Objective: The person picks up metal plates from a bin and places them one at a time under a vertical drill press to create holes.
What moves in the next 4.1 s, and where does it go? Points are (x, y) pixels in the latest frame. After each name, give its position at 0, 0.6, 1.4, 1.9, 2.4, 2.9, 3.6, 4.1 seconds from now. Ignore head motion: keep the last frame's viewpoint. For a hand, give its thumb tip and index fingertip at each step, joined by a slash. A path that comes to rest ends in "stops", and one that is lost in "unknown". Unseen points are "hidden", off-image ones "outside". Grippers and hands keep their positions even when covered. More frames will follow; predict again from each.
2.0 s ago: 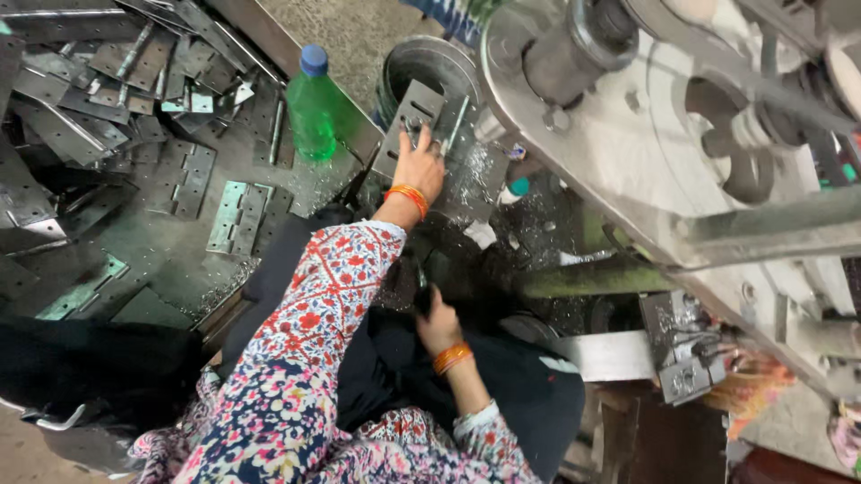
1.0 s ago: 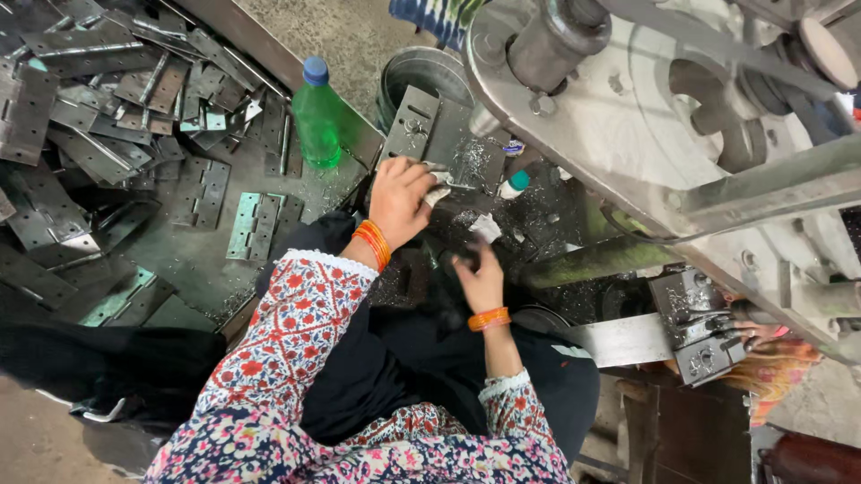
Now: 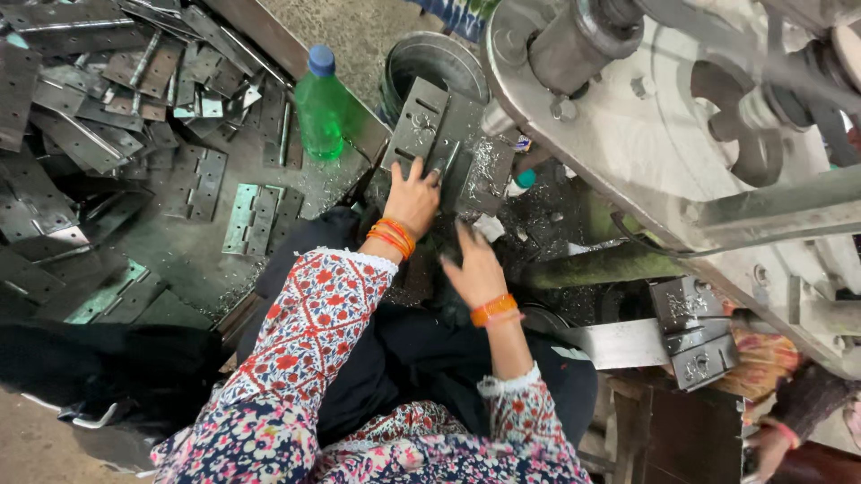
steel hinge plate: (451, 172) (450, 162) (452, 156) (454, 155) (459, 150) (461, 135) (460, 120) (460, 120)
dark drill press lever handle: (452, 298) (426, 300) (437, 291) (430, 310) (422, 317) (434, 301) (435, 284) (434, 285)
left hand: (430, 200)/(430, 188) (431, 202)/(428, 190) (440, 191)/(435, 186) (441, 189)/(439, 182) (442, 186)/(440, 177) (448, 176)/(443, 164) (296, 196)/(284, 162) (259, 231)/(216, 208)
right hand: (442, 259)/(457, 221) (417, 309)/(438, 281) (432, 307)/(448, 277) (420, 315)/(440, 290) (410, 320)/(428, 298) (425, 315)/(442, 286) (434, 302)/(449, 275) (432, 301)/(445, 272)

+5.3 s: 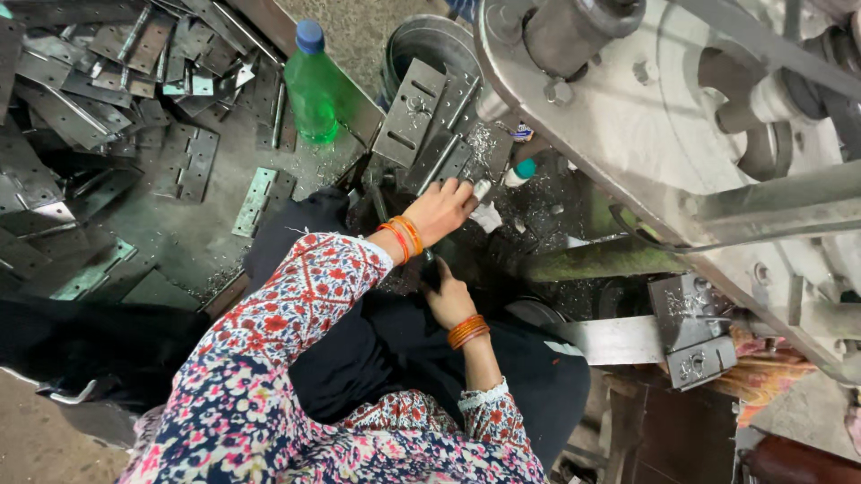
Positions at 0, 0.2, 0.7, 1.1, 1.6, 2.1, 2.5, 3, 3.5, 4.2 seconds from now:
steel hinge plate: (441, 164) (443, 153) (444, 152) (449, 140) (449, 138) (455, 129) (462, 116) (466, 113) (451, 129) (459, 184)
dark drill press lever handle: (430, 272) (431, 270) (434, 272) (420, 289) (431, 279) (433, 281) (415, 292) (415, 299) (429, 275) (438, 270)
left hand: (458, 214)/(469, 199) (441, 213)/(451, 185) (427, 197)/(426, 179) (429, 190)/(427, 176) (435, 181)/(431, 171) (441, 167)/(440, 159) (444, 164)/(443, 152) (447, 151)/(443, 140) (435, 175)/(431, 169) (435, 190)/(442, 175)
right hand: (424, 285)/(440, 256) (423, 284)/(441, 254) (425, 282)/(445, 252) (412, 300)/(433, 271) (424, 295)/(443, 267) (424, 299)/(443, 267) (406, 300)/(427, 278) (408, 304)/(429, 281) (423, 290)/(442, 261) (438, 269)/(458, 242)

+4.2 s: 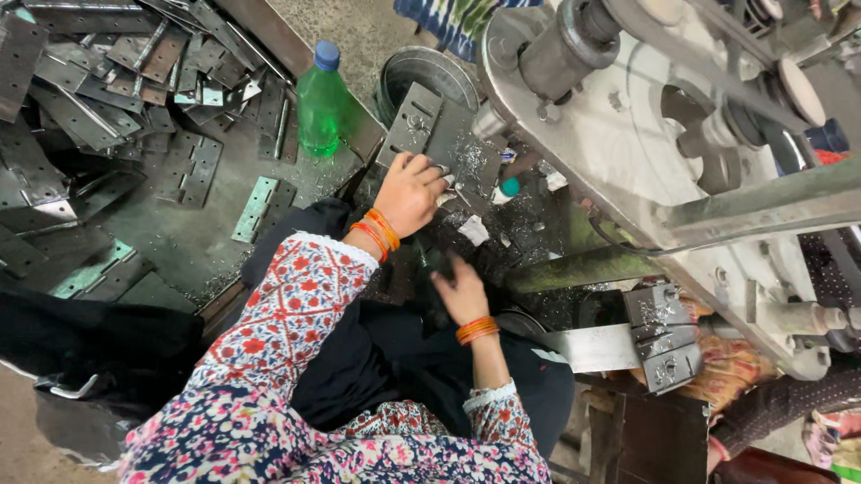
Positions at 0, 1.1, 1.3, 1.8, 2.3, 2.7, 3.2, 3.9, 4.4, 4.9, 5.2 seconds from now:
steel hinge plate: (457, 192) (443, 153) (446, 156) (447, 156) (444, 141) (449, 134) (451, 128) (454, 125) (461, 113) stops
dark drill press lever handle: (436, 276) (442, 275) (426, 286) (416, 296) (408, 296) (424, 284) (424, 285) (426, 285) (414, 300) (429, 291) (431, 288)
left hand: (435, 198)/(442, 184) (426, 195)/(424, 189) (428, 192)/(426, 189) (429, 192)/(428, 184) (429, 178)/(428, 171) (435, 172)/(433, 169) (435, 175)/(432, 167) (439, 168)/(436, 158) (412, 155)/(404, 129) (251, 230)/(234, 198) (265, 229)/(232, 195)
right hand: (435, 275)/(454, 249) (436, 257)/(451, 227) (419, 306)/(440, 269) (406, 308)/(428, 280) (401, 306)/(420, 278) (418, 302)/(434, 269) (416, 301)/(433, 270) (420, 301)/(436, 271) (406, 310)/(425, 280) (422, 303)/(438, 270) (423, 302)/(440, 269)

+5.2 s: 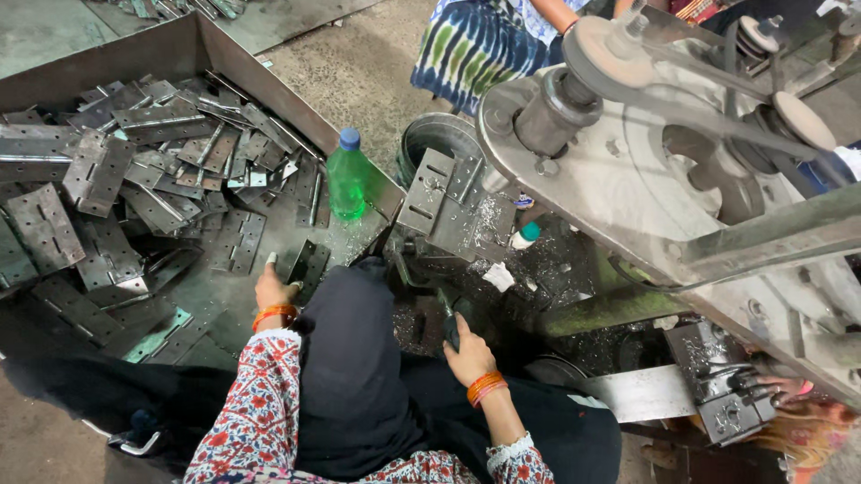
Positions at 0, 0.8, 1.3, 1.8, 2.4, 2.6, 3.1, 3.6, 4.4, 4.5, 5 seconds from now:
steel hinge plate: (305, 269) (443, 212) (446, 213) (445, 204) (449, 202) (448, 196) (452, 192) (455, 180) (457, 181) (455, 189) (448, 215)
left hand: (300, 283)/(271, 255) (429, 224)/(444, 205) (435, 255)/(453, 228) (431, 240)/(431, 234) (436, 238)/(434, 232) (439, 232)/(438, 228) (444, 223)/(443, 219) (443, 221)/(445, 204) (446, 222)/(445, 212) (442, 232)/(440, 225) (434, 249)/(435, 238)
right hand: (444, 344)/(459, 312) (431, 340)/(449, 306) (431, 340)/(449, 305) (429, 346)/(446, 315) (429, 345)/(449, 317) (431, 347)/(449, 319) (436, 348)/(453, 318) (424, 347)/(443, 320) (435, 349)/(451, 320) (438, 342)/(454, 312) (436, 336)/(453, 308)

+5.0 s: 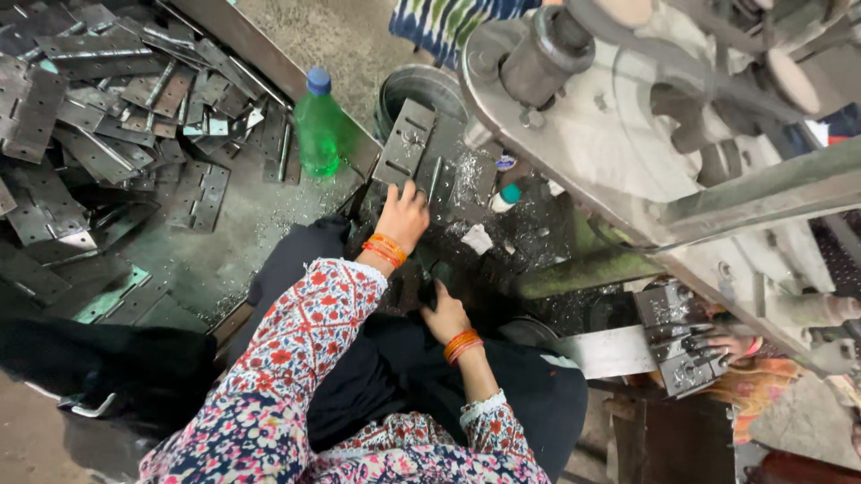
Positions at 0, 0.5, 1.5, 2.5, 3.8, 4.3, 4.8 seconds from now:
steel hinge plate: (435, 180) (453, 212) (439, 177) (438, 160) (446, 144) (449, 136) (449, 136)
dark drill press lever handle: (428, 292) (435, 308) (430, 277) (415, 309) (412, 320) (432, 295) (430, 293)
left hand: (420, 216)/(420, 205) (429, 204)/(430, 189) (419, 208)/(421, 201) (421, 193)/(419, 184) (435, 185)/(431, 169) (366, 192)/(360, 168) (210, 232)/(176, 211)
right hand: (421, 306)/(439, 277) (459, 249)/(477, 229) (424, 289)/(441, 249) (409, 317)/(428, 287) (407, 326)/(426, 301) (425, 311)/(441, 284) (425, 307)/(437, 278)

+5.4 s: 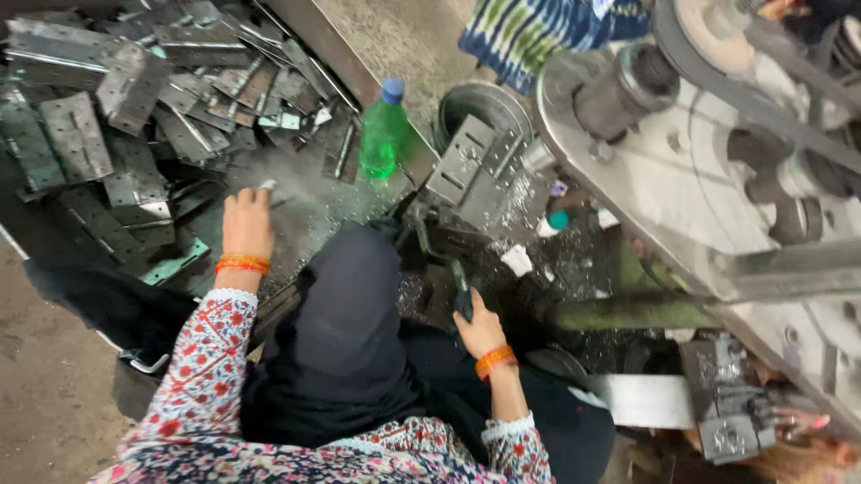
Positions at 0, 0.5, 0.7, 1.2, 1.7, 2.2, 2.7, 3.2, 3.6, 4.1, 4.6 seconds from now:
steel hinge plate: (253, 179) (498, 197) (488, 197) (488, 186) (490, 190) (494, 173) (497, 169) (503, 168) (510, 164) (494, 176) (491, 192)
dark drill press lever handle: (463, 301) (460, 299) (462, 299) (467, 293) (440, 325) (442, 321) (455, 314) (454, 321) (442, 329) (459, 304) (461, 300)
left hand: (263, 218)/(267, 188) (485, 236)/(504, 222) (489, 244)/(498, 235) (475, 222)/(477, 210) (474, 225)/(477, 204) (478, 212)/(473, 208) (478, 200)/(478, 197) (483, 209)/(482, 194) (487, 193)/(486, 175) (470, 220)/(466, 212) (471, 222)/(474, 211)
right hand: (455, 314)/(474, 287) (452, 313)/(473, 284) (454, 312)/(472, 284) (459, 305)/(478, 279) (428, 327)/(449, 304) (435, 330)/(458, 304) (448, 329)/(468, 303) (443, 329)/(464, 306) (430, 331)/(450, 310) (452, 315)/(471, 289) (454, 314)/(473, 290)

